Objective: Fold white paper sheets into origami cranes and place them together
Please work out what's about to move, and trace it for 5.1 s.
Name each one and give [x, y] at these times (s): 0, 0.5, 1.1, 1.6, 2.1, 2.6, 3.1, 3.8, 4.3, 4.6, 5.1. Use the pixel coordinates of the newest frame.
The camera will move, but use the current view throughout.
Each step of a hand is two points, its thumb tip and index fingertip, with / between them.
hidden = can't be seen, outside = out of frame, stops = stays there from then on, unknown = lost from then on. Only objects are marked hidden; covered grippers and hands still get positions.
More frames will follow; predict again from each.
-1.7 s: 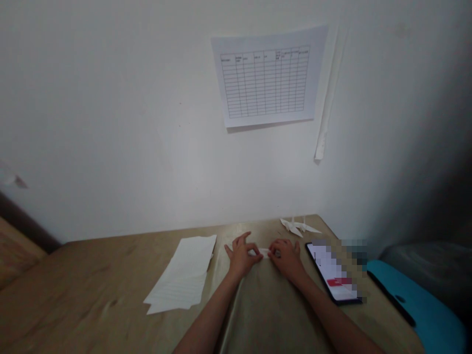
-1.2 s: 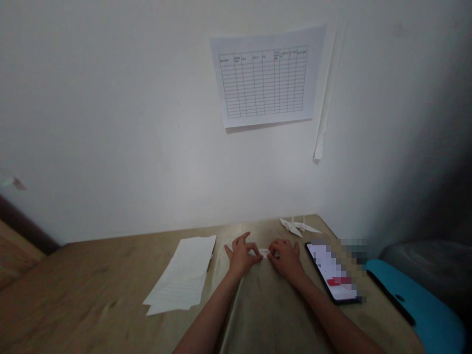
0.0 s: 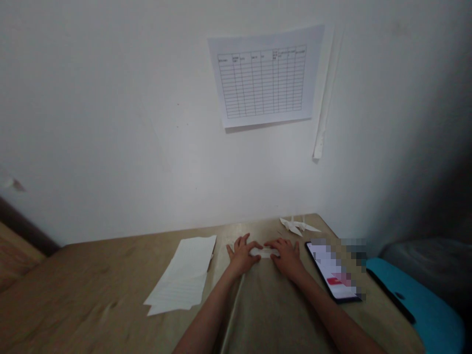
partly folded white origami paper: [265, 253] [264, 254] [264, 253] [265, 253] [264, 252] [266, 252] [267, 254] [267, 258] [275, 245] [270, 242] [268, 246]
left hand: [258, 259]/[260, 249] [254, 261]/[259, 249] [262, 256]/[261, 249] [259, 258]/[260, 249] [254, 259]/[257, 246] [257, 258]/[258, 246] [258, 258]/[263, 247] [261, 255]/[263, 254] [258, 248]/[256, 241] [261, 249]/[263, 244] [262, 250]/[263, 249]
right hand: [275, 256]/[265, 245] [279, 257]/[265, 248] [270, 253]/[266, 250] [273, 255]/[266, 249] [281, 258]/[267, 249] [281, 258]/[269, 250] [273, 251]/[270, 252] [272, 253]/[269, 255] [279, 243]/[278, 245] [275, 245]/[274, 246] [273, 247]/[272, 249]

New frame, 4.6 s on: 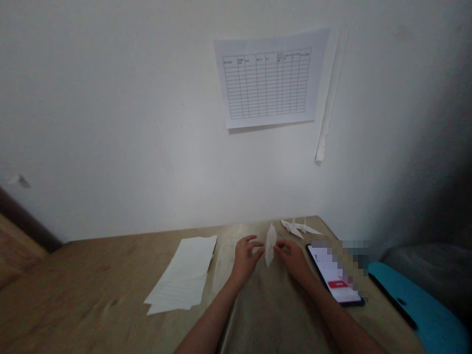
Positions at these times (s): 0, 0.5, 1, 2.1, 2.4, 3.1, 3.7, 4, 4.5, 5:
partly folded white origami paper: [271, 244] [269, 247] [269, 249] [269, 248] [268, 249] [268, 248] [269, 247] [268, 247] [268, 252] [268, 255]
left hand: [261, 250]/[263, 246] [262, 251]/[264, 250] [262, 253]/[263, 251] [261, 253]/[263, 249] [262, 251]/[264, 248] [262, 253]/[264, 252] [267, 256]/[269, 250] [263, 253]/[266, 252] [261, 254]/[264, 253] [260, 255]/[262, 256]
right hand: [276, 247]/[275, 248] [273, 249]/[272, 251] stops

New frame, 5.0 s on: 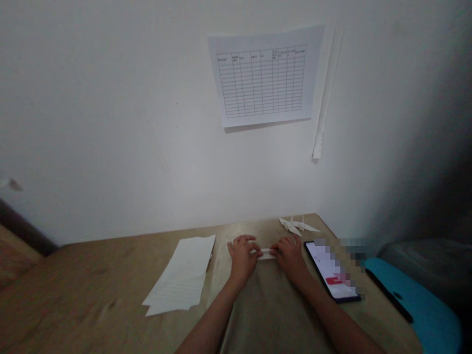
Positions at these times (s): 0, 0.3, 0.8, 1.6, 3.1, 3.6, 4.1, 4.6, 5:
left hand: [259, 253]/[261, 254] [261, 253]/[261, 253] [262, 254]/[263, 255] [258, 252]/[259, 251] [262, 257]/[260, 255] [259, 254]/[259, 255] [255, 251]/[256, 252] [252, 251]/[255, 250] [250, 247]/[252, 244]

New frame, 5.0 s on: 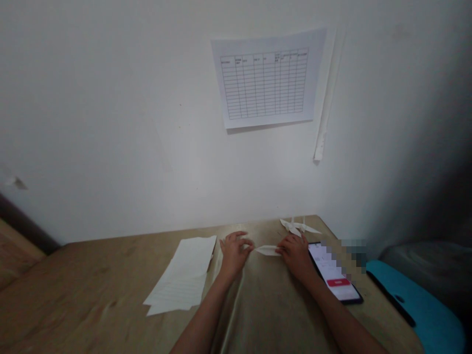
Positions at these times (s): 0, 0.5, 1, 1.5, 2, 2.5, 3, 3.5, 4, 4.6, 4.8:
left hand: [251, 248]/[253, 245] [260, 255]/[261, 255] [257, 253]/[258, 252] [254, 248]/[255, 247] [256, 247]/[256, 246] [260, 252]/[261, 250] stops
right hand: [279, 247]/[277, 250] [273, 252]/[274, 256] [277, 248]/[280, 253] [284, 239]/[279, 236] [279, 248]/[277, 239] [276, 247]/[273, 245] [273, 251]/[272, 245] [270, 252]/[272, 249] [271, 251]/[272, 245] [271, 251]/[274, 240] [273, 250]/[275, 232]

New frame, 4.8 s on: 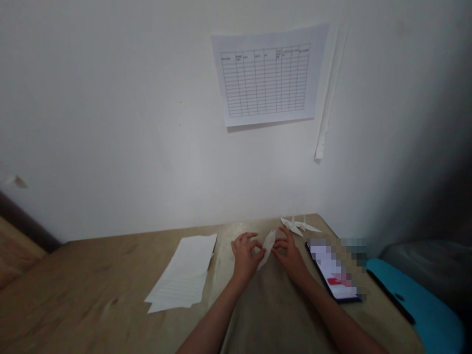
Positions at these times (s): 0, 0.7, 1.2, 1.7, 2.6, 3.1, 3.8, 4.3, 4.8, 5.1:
right hand: [274, 249]/[275, 231] [275, 248]/[271, 250] [273, 252]/[269, 254] [273, 251]/[273, 253] [276, 247]/[276, 249] [276, 247]/[279, 249] [276, 247]/[278, 249] [279, 244]/[279, 242] [277, 247]/[276, 249] [278, 246]/[278, 249]

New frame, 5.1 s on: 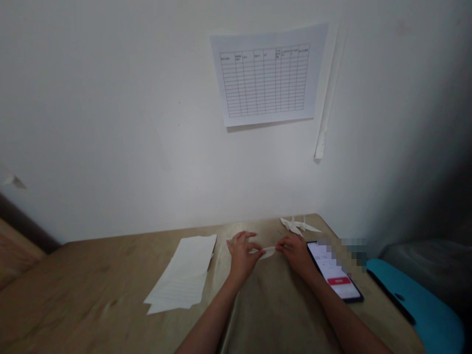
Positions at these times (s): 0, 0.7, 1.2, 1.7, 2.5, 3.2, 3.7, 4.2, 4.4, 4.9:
partly folded white origami paper: [269, 252] [269, 254] [269, 255] [270, 256] [270, 254] [269, 251] [268, 253] [269, 239] [273, 239] [272, 242]

